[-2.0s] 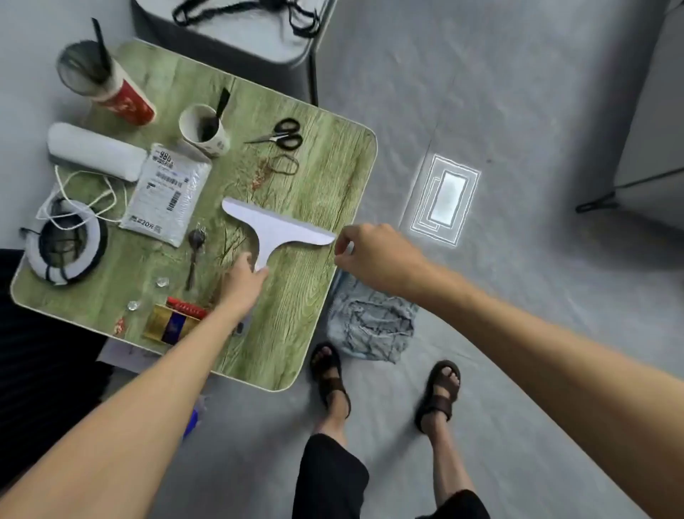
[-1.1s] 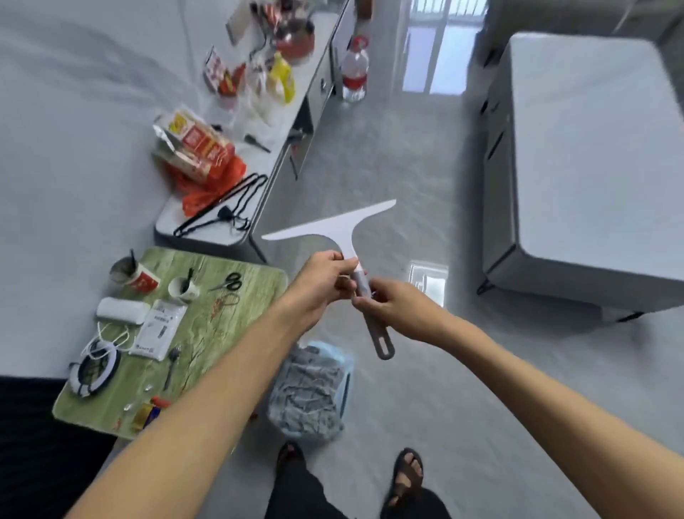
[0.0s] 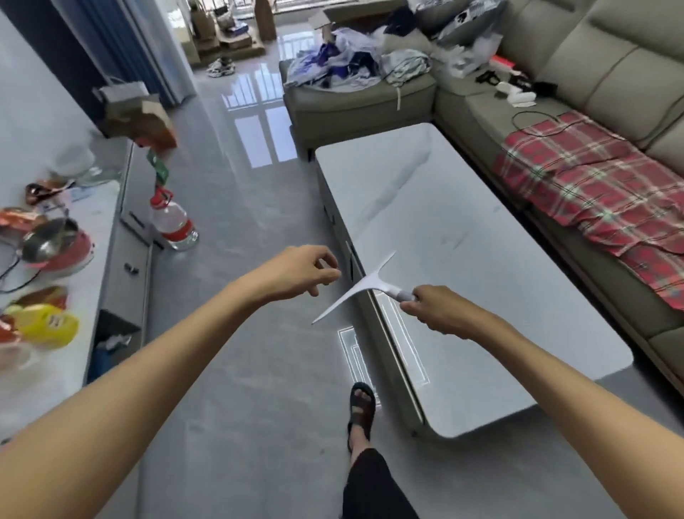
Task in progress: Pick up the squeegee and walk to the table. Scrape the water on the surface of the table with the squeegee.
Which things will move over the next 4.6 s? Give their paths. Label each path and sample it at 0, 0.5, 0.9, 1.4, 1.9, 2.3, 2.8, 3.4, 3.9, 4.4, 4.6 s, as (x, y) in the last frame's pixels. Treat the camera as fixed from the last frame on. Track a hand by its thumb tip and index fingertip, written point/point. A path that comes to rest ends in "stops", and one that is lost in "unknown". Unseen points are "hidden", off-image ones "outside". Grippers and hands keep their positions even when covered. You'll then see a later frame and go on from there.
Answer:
white squeegee: (378, 284) (343, 142) (336, 102) (338, 125) (325, 140) (355, 156) (323, 140) (358, 157) (330, 139) (391, 154) (364, 141)
left hand: (338, 272)/(338, 271) (315, 127)/(315, 132) (299, 78)/(301, 83) (311, 110)/(313, 112) (317, 141)/(320, 141) (320, 149)/(324, 150) (319, 144)/(321, 143) (321, 144)/(326, 148) (318, 136)/(323, 138) (349, 138)/(351, 140) (347, 132)/(350, 134)
right hand: (406, 303)/(419, 318) (363, 152)/(368, 158) (342, 108)/(349, 116) (345, 127)/(346, 132) (330, 139)/(334, 146) (360, 153)/(361, 160) (327, 140)/(330, 148) (364, 156)/(364, 159) (338, 137)/(341, 147) (396, 150)/(397, 160) (371, 139)/(373, 147)

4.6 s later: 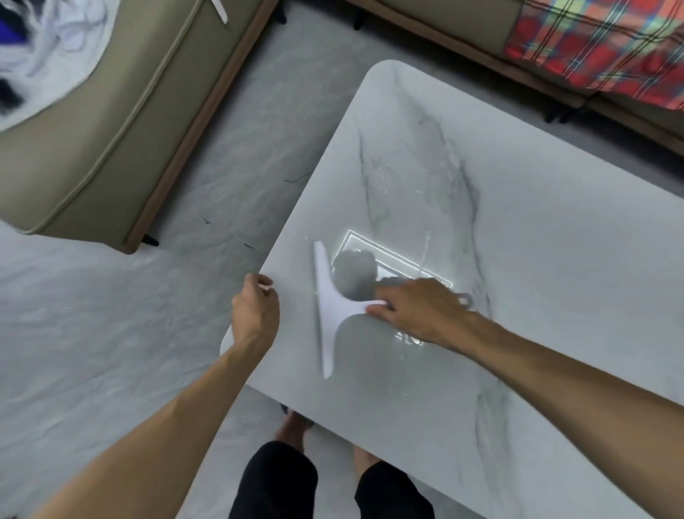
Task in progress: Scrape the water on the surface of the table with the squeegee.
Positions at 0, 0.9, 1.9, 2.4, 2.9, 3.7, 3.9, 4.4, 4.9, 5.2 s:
white squeegee: (348, 308) (485, 240) (525, 213) (385, 105) (499, 237) (509, 260) (560, 189) (583, 283) (653, 183) (626, 287)
left hand: (262, 293)/(268, 284) (359, 248)/(319, 200) (368, 244)/(323, 192) (367, 245)/(326, 194) (348, 243)/(321, 199) (369, 239)/(368, 205) (430, 237)/(415, 203) (441, 233)/(427, 205) (454, 218)/(421, 204) (421, 223)/(418, 196)
right hand: (369, 303)/(380, 303) (507, 240)/(529, 268) (545, 226)/(535, 204) (401, 124)/(393, 108) (524, 249)/(509, 221) (547, 279)/(528, 252) (585, 209)/(577, 184) (601, 320)/(602, 286) (656, 202)/(650, 191) (633, 322)/(640, 302)

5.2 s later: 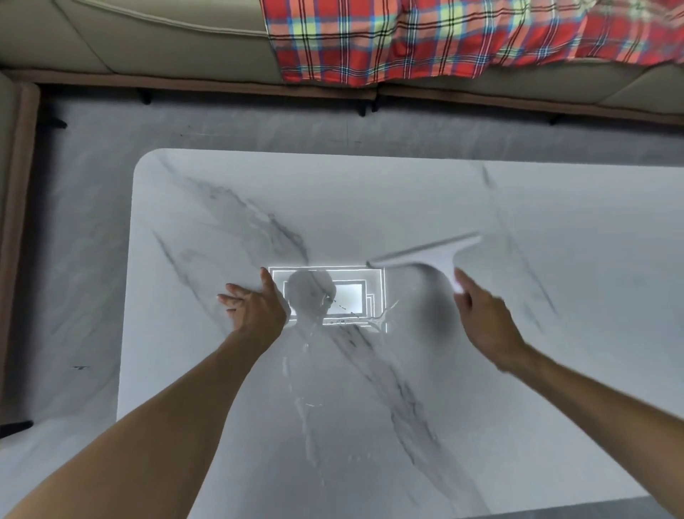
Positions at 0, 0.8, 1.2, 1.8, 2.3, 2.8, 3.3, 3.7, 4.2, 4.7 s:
white squeegee: (444, 264) (320, 292) (431, 381) outside (384, 383) (248, 504) (354, 484) (402, 501) (441, 497) outside
left hand: (254, 295)/(242, 269) (230, 358)/(223, 318) (230, 444)/(231, 408) outside/(134, 497) (240, 485)/(234, 448) (177, 511)/(166, 482) outside/(222, 480) outside/(241, 491) outside/(272, 498) outside
right hand: (459, 294)/(460, 271) (347, 313)/(333, 286) (461, 401)/(444, 368) (209, 517)/(202, 504) (422, 398)/(413, 382) (273, 497)/(266, 477) (388, 487)/(370, 466) (424, 514)/(409, 491) (473, 498)/(455, 482) outside

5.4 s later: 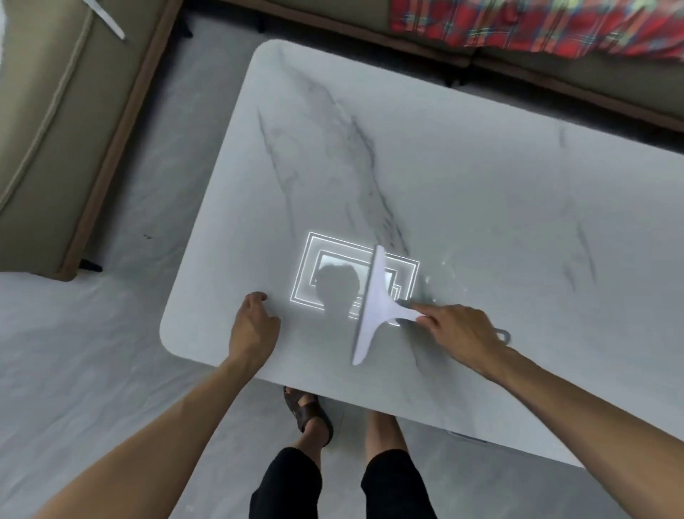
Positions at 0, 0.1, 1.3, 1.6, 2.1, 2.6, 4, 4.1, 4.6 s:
white squeegee: (394, 310) (438, 313) (339, 211) (468, 262) (549, 164) (574, 204) (598, 297) (605, 307) (404, 418)
left hand: (271, 318)/(263, 296) (298, 308)/(293, 287) (290, 280)/(283, 266) (371, 283)/(369, 262) (426, 248)/(420, 210) (431, 245)/(425, 209) (411, 293)/(411, 271) (402, 314)/(402, 294) (359, 395)/(350, 366)
right hand: (421, 314)/(406, 303) (472, 318)/(459, 308) (370, 215)/(362, 215) (496, 270)/(488, 262) (578, 170)/(566, 164) (595, 224)/(587, 207) (620, 319)/(612, 298) (626, 333)/(613, 311) (423, 423)/(402, 404)

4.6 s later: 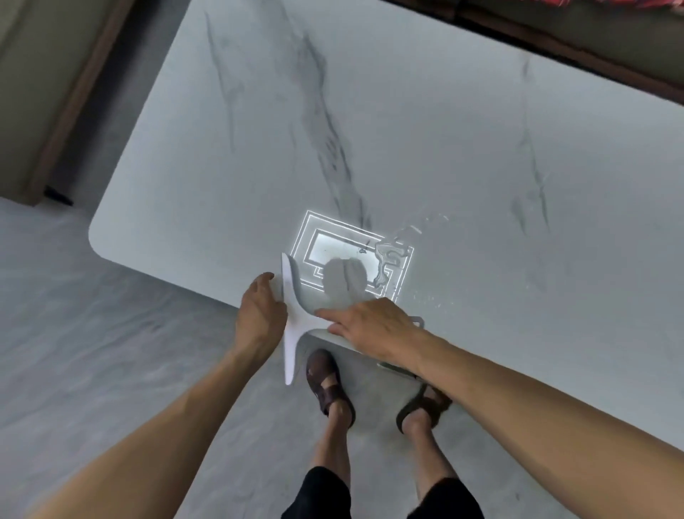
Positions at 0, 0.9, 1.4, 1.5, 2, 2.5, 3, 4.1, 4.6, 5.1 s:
white squeegee: (311, 322) (503, 334) (355, 284) (386, 267) (526, 280) (278, 306) (522, 239) (454, 352) (637, 372) (454, 363)
left hand: (273, 301)/(270, 275) (369, 322)/(361, 298) (312, 309)/(305, 288) (326, 306)/(320, 282) (337, 297)/(335, 281) (259, 300)/(245, 280) (423, 275)/(413, 252) (410, 337)/(400, 316) (448, 365)/(436, 338) (423, 351)/(412, 335)
right hand: (329, 326)/(314, 311) (523, 339)/(500, 321) (376, 282)/(362, 274) (421, 269)/(407, 259) (561, 293)/(545, 280) (300, 302)/(290, 293) (550, 247)/(533, 237) (483, 354)/(466, 341) (679, 385)/(657, 373) (478, 360)/(460, 351)

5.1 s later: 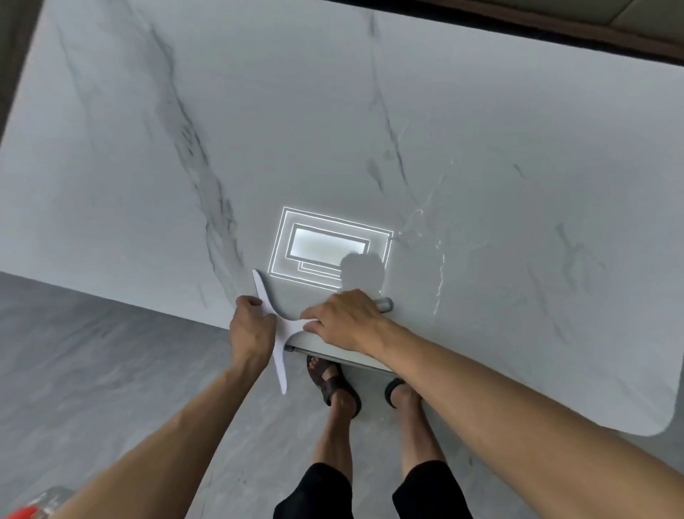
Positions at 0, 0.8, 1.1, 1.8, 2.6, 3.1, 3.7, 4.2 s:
white squeegee: (291, 326) (494, 234) (475, 87) (500, 105) (549, 101) (490, 13) (535, 178) (617, 51)
left hand: (266, 319)/(261, 305) (334, 272)/(326, 257) (374, 234)/(328, 184) (399, 192)/(348, 152) (395, 193)/(349, 153) (400, 193)/(350, 150) (396, 195)/(351, 153) (435, 199)/(421, 163)
right hand: (310, 320)/(305, 314) (524, 235)/(514, 243) (491, 105)/(483, 95) (538, 129)/(520, 102) (567, 132)/(560, 109) (505, 23)/(483, 25) (572, 203)/(545, 177) (627, 71)/(607, 71)

